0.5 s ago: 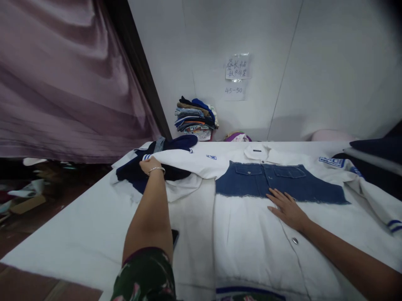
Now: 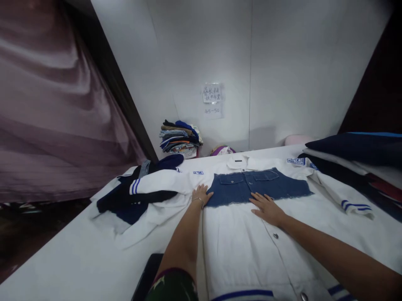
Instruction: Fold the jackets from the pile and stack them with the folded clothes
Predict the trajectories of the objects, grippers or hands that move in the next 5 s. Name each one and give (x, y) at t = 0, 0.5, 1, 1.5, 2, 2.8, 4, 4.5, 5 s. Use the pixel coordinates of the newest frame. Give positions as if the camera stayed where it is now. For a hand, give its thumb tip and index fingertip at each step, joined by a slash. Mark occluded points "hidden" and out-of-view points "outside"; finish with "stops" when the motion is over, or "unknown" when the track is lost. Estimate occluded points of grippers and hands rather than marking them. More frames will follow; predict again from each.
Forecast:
white jacket with denim chest panel and blue-striped cuffs: (258, 211) (258, 211) (258, 211) (261, 212) (272, 212) (265, 215) (251, 213) (247, 213) (242, 215)
left hand: (212, 193)/(208, 187) (242, 205)/(234, 196) (239, 205)/(233, 194) unknown

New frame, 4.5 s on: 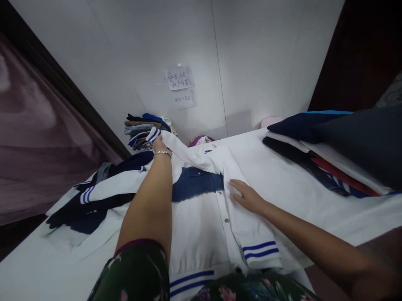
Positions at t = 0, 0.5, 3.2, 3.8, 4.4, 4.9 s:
white jacket with denim chest panel and blue-striped cuffs: (207, 205) (207, 206) (213, 195) (212, 196) (214, 203) (213, 204)

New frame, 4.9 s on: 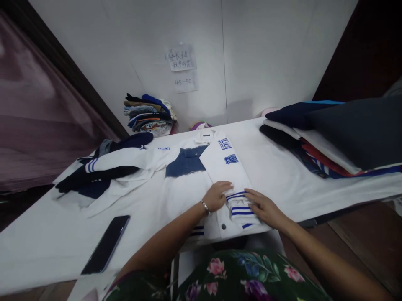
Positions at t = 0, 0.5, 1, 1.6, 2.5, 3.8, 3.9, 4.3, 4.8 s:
left hand: (225, 195)/(233, 186) (227, 203)/(238, 197) (228, 211)/(238, 195) (222, 211)/(232, 207) (214, 213)/(227, 202) (237, 206)/(234, 191) stops
right hand: (250, 204)/(242, 194) (248, 203)/(243, 203) (259, 197)/(256, 189) (258, 204)/(254, 194) (235, 204)/(235, 189) (228, 190)/(228, 183) (228, 189)/(228, 182) (218, 166)/(221, 157) (216, 156)/(218, 150)

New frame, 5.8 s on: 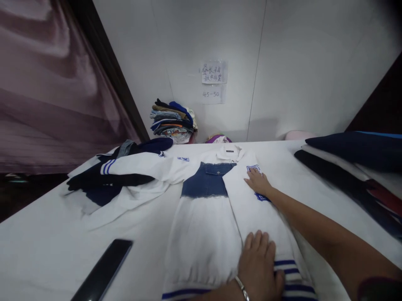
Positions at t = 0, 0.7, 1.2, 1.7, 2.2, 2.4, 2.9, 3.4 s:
white jacket with denim chest panel and blue-striped cuffs: (227, 206) (227, 206) (227, 206) (227, 206) (231, 213) (231, 213) (237, 224) (233, 220)
left hand: (286, 274)/(277, 242) (286, 275)/(279, 245) (274, 300)/(271, 266) (184, 243)/(175, 230) (176, 246)/(169, 238) (178, 251)/(168, 239) (245, 280)/(248, 262) (263, 290)/(264, 280)
right hand: (246, 176)/(247, 170) (270, 235)/(263, 219) (290, 281)/(277, 249) (291, 296)/(278, 256) (291, 295)/(277, 256) (291, 298)/(278, 257) outside/(274, 264) outside/(265, 265)

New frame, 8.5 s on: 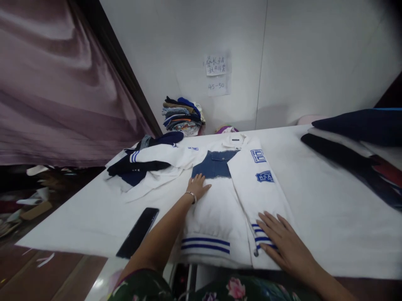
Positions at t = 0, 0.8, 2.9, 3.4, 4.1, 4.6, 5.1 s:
white jacket with denim chest panel and blue-striped cuffs: (231, 187) (231, 187) (231, 187) (233, 191) (234, 196) (236, 188) (242, 187)
left hand: (209, 184)/(206, 177) (189, 219)/(184, 208) unknown

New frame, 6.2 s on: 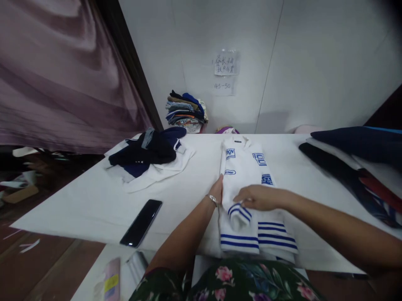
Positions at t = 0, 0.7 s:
right hand: (244, 205)/(234, 204) (230, 163)/(227, 155)

